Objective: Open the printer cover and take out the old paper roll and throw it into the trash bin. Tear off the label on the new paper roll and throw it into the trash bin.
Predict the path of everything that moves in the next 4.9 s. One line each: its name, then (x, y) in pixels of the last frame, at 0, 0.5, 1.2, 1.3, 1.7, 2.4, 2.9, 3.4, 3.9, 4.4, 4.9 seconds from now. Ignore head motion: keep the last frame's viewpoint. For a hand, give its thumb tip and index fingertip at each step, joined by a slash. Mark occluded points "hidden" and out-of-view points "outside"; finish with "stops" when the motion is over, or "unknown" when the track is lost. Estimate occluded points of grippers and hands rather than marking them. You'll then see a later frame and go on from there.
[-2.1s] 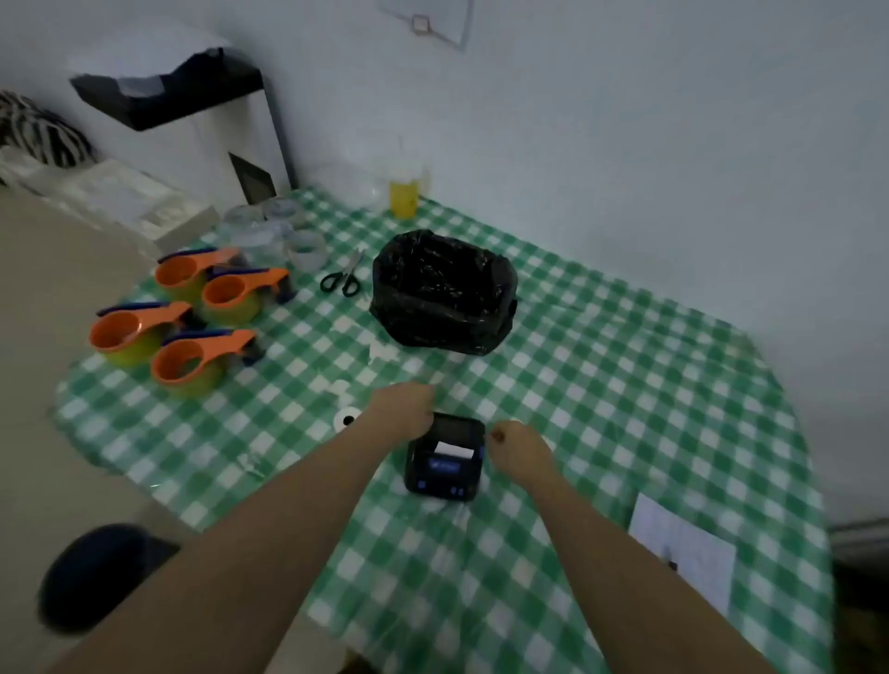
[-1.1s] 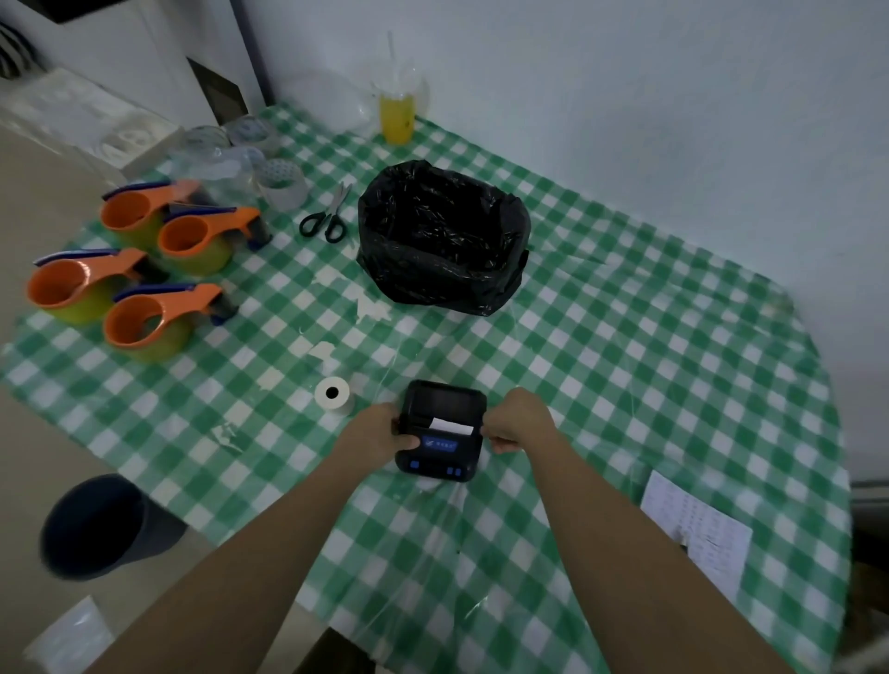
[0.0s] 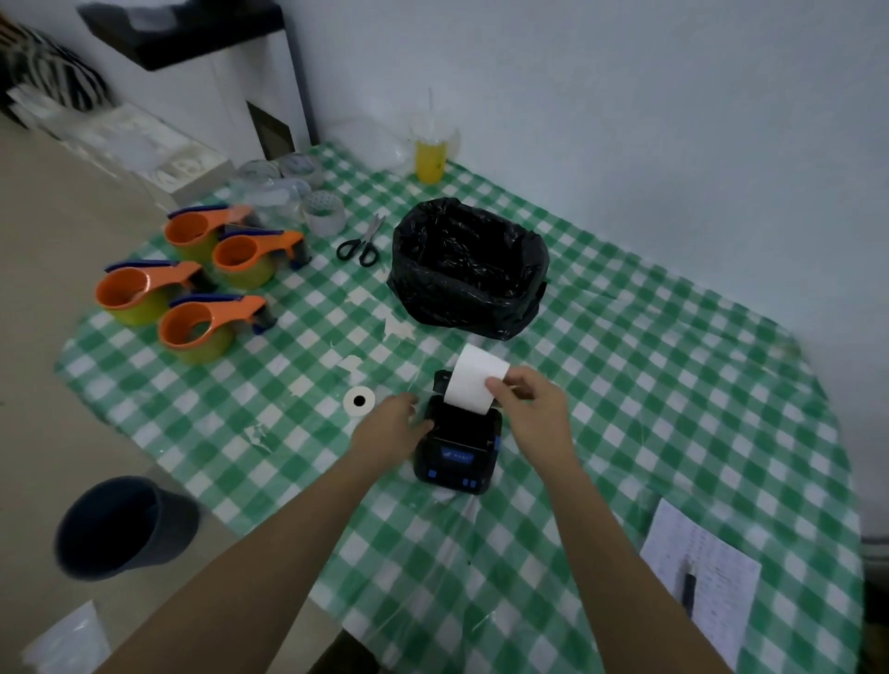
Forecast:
thin used white paper roll: (474, 382) (482, 243) (451, 265) stops
full white paper roll: (358, 402) (358, 402) (359, 400) (361, 399) (426, 381) (498, 392) (488, 383) (487, 365) (454, 301) (459, 300) (470, 390)
small red and white sticker label: hidden hidden hidden hidden hidden (505, 384) (500, 382) (493, 363) (498, 248) (484, 289) (484, 289)
left hand: (431, 417)/(414, 395) (414, 304)/(410, 294) (371, 421)/(360, 383) (369, 418)/(361, 387) (422, 397)/(424, 364) (497, 376)/(504, 372) (496, 386)/(510, 366) (479, 356)/(482, 347) (452, 295)/(450, 291) (456, 293)/(456, 289) (468, 377)/(471, 377)
right hand: (489, 381)/(490, 384) (494, 236)/(502, 225) (444, 380)/(438, 373) (444, 380)/(438, 373) (447, 377)/(447, 367) (518, 391)/(516, 377) (510, 382)/(502, 371) (515, 360)/(508, 358) (504, 250)/(501, 253) (499, 267)/(493, 259) (480, 401)/(482, 381)

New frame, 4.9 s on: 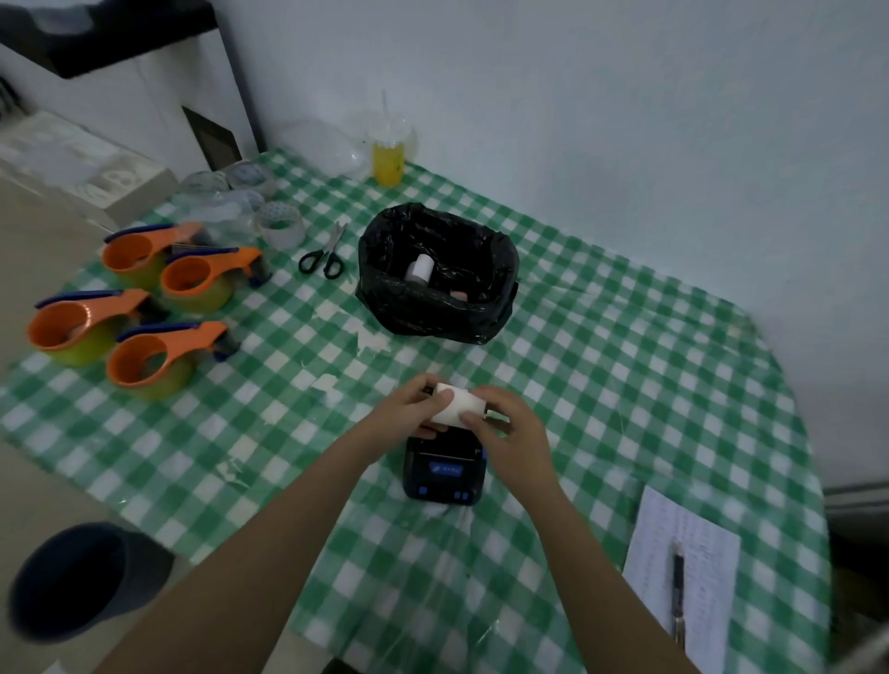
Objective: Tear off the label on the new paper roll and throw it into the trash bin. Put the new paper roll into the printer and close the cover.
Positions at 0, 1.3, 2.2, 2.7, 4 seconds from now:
full white paper roll: (457, 406) (445, 432) (445, 433) (444, 446) (446, 451)
left hand: (453, 391)/(455, 390) (423, 452)/(427, 434) (412, 437)/(429, 425) (431, 423)/(439, 414) (431, 466)/(433, 419)
right hand: (467, 414)/(468, 394) (460, 445)/(457, 446) (461, 457)/(456, 457) (457, 452)/(459, 456) (471, 460)/(465, 428)

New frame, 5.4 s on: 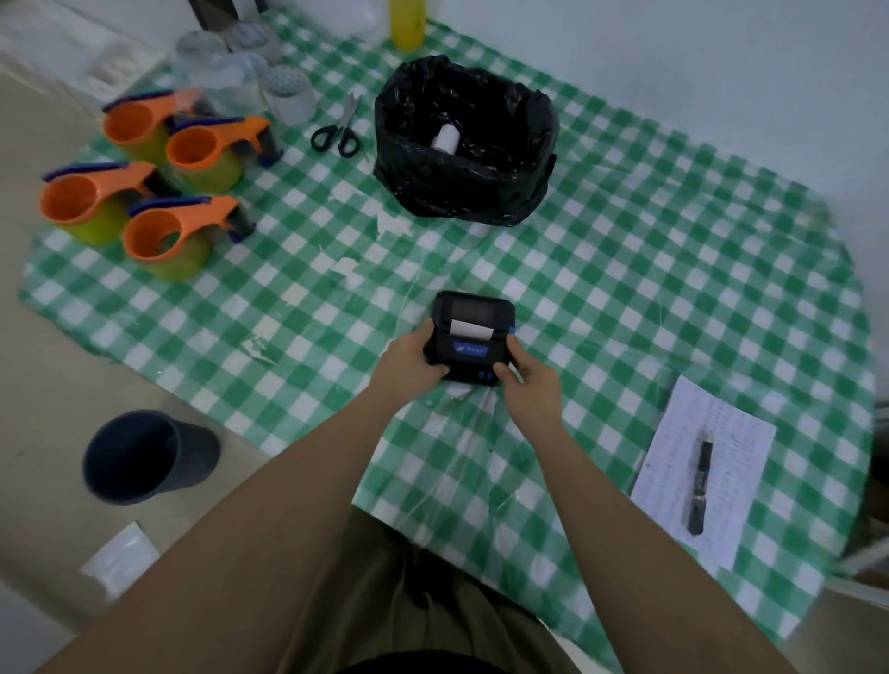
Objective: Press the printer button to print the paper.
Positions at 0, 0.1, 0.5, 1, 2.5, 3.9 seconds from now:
left hand: (445, 368)/(438, 317) (445, 366)/(438, 316) (444, 365)/(435, 317) (444, 368)/(427, 317) (445, 367)/(429, 315) (441, 350)/(431, 327)

